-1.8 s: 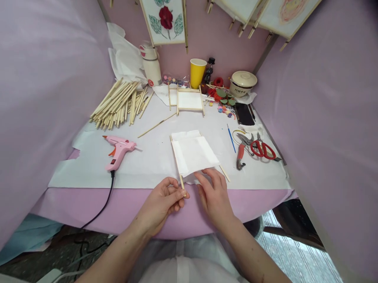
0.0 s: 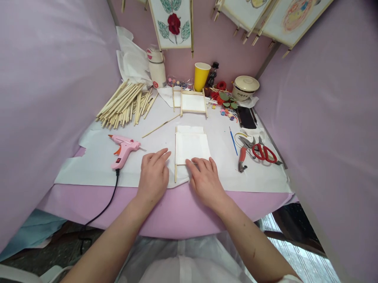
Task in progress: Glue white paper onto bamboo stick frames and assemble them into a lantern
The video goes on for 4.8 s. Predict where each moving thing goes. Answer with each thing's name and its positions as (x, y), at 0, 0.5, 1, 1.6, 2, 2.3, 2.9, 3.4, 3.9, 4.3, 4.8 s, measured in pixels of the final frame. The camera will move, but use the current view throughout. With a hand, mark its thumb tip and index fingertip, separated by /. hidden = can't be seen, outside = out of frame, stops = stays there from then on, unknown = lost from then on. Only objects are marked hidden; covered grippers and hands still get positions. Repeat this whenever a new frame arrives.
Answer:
left hand: (163, 164)/(172, 153) (181, 171)/(186, 162) (182, 174)/(185, 160) (197, 183)/(194, 159) (175, 161)/(182, 149) (174, 165)/(183, 153) (179, 167)/(186, 156) (186, 172)/(190, 157) (183, 170)/(187, 153) (185, 171)/(188, 157) (182, 167)/(180, 151)
right hand: (195, 175)/(187, 161) (201, 171)/(196, 161) (211, 169)/(208, 158) (200, 177)/(198, 159) (205, 177)/(196, 169) (185, 179)/(182, 178) (196, 184)/(194, 173) (196, 175)/(194, 157) (198, 171)/(196, 155) (207, 176)/(205, 158) (209, 174)/(213, 153)

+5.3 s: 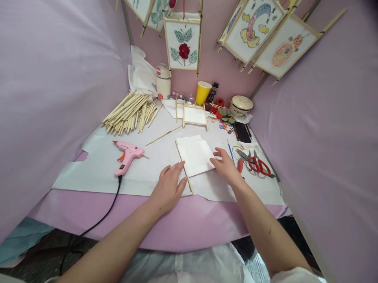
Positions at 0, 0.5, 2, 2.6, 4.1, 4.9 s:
bamboo frame covered with white paper: (196, 156) (203, 162) (196, 156) stops
pink hot glue gun: (128, 155) (128, 155) (128, 155) (128, 156) (208, 182) (207, 182)
left hand: (185, 177)/(188, 164) (178, 173)/(183, 166) (169, 170)/(172, 161) (125, 169)/(120, 169) (184, 158)/(186, 149) (184, 158)/(186, 150)
right hand: (212, 159)/(215, 148) (210, 146)/(202, 149) (211, 168)/(211, 157) (216, 168)/(217, 157) (203, 187)/(204, 199) (201, 188)/(205, 202)

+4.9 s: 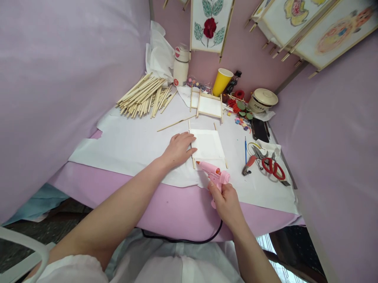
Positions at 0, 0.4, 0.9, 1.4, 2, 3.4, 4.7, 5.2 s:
pink hot glue gun: (216, 177) (218, 183) (222, 187) (227, 186) (234, 185) (243, 175) (250, 187) (241, 184)
right hand: (210, 182)/(212, 196) (212, 189)/(215, 202) (216, 192)/(217, 204) (220, 190)/(223, 206) (228, 189)/(228, 205) (236, 177)/(236, 192) (240, 190)/(240, 208) (233, 188)/(239, 209)

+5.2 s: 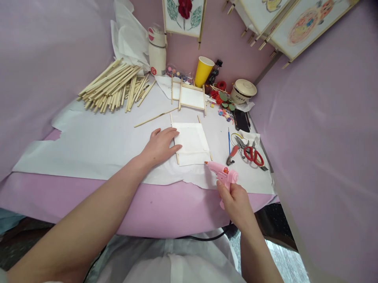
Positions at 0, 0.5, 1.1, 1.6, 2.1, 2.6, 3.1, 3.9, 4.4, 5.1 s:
pink hot glue gun: (224, 175) (229, 175) (200, 170) (213, 170) (223, 168) (222, 168) (247, 169) (224, 166) (206, 167) (210, 166)
left hand: (179, 144)/(180, 135) (180, 145)/(180, 135) (179, 145)/(180, 136) (179, 145)/(180, 136) (179, 145)/(181, 136) (179, 145)/(181, 136) (179, 145)/(180, 136) (174, 135)/(176, 129) (179, 148)/(181, 139) (179, 149)/(181, 139)
right hand: (217, 180)/(223, 199) (219, 179)/(220, 195) (196, 177)/(205, 194) (207, 175)/(213, 191) (216, 173)/(216, 187) (216, 174)/(219, 189) (235, 173)/(230, 181) (226, 168)/(211, 170) (201, 170)/(200, 182) (205, 171)/(206, 183)

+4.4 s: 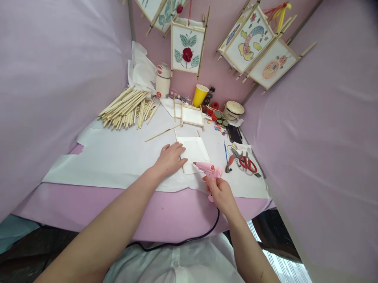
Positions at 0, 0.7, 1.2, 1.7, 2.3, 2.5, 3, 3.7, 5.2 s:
pink hot glue gun: (210, 173) (213, 173) (216, 173) (219, 173) (228, 179) (227, 179) (223, 177) (223, 179) (207, 174)
right hand: (207, 176)/(206, 187) (210, 177)/(211, 188) (211, 178)/(211, 190) (214, 177)/(214, 187) (229, 178)/(225, 187) (229, 179)/(224, 186) (224, 181)/(215, 184) (226, 182)/(213, 185) (205, 181)/(205, 190)

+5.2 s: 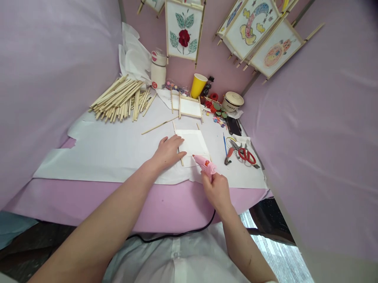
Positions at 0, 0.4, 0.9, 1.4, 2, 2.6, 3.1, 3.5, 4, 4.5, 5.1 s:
bamboo frame covered with white paper: (192, 146) (192, 146) (192, 146) (192, 146) (192, 146) (194, 147) (194, 144) (207, 147) (197, 147) (194, 148) (192, 147)
pink hot glue gun: (206, 167) (213, 166) (226, 165) (196, 154) (117, 146) stops
left hand: (185, 151)/(185, 141) (184, 152)/(185, 141) (205, 165)/(201, 166) (186, 172)/(187, 168) (125, 157)/(113, 147) (185, 139)/(173, 131) (183, 144)/(185, 142) (192, 144)/(195, 141) (186, 147)/(187, 145) (185, 149)/(185, 148) (181, 149)/(175, 144)
right hand: (204, 173)/(204, 182) (209, 170)/(205, 177) (228, 168)/(216, 167) (205, 187)/(200, 169) (210, 191)/(203, 182) (210, 146)/(206, 140) (232, 161)/(226, 156) (204, 166)/(195, 156) (208, 169)/(201, 161) (200, 172)/(195, 160) (193, 173)/(191, 158)

